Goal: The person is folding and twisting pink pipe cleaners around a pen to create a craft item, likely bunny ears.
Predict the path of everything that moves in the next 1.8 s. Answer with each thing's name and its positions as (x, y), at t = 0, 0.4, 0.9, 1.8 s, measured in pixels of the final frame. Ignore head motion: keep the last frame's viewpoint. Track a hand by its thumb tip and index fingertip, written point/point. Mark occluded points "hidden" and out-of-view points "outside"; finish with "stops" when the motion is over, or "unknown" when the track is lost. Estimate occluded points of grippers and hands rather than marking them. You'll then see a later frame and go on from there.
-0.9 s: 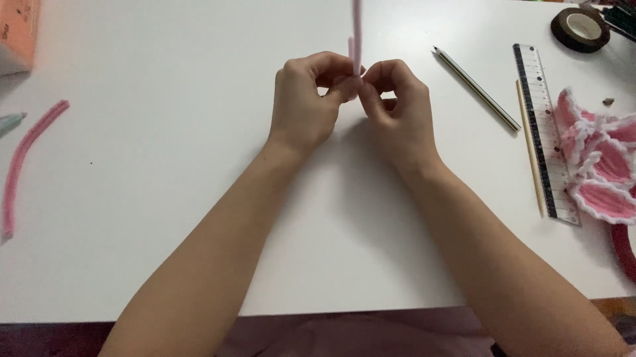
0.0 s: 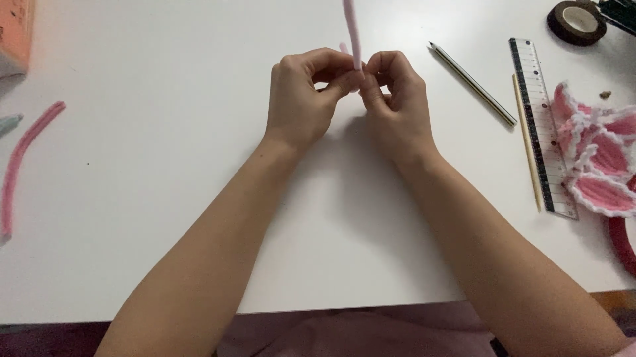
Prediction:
pale pink pipe cleaner: (356, 50) (340, 45) (352, 40) (356, 38)
black and yellow striped pencil: (473, 84) (473, 84) (462, 82) (354, 54)
left hand: (362, 76)/(361, 72) (355, 71)/(356, 64) (353, 63)/(344, 65) (345, 55)/(339, 82)
right hand: (363, 77)/(367, 78) (353, 75)/(360, 78) (466, 87)/(474, 90) (364, 69)/(354, 27)

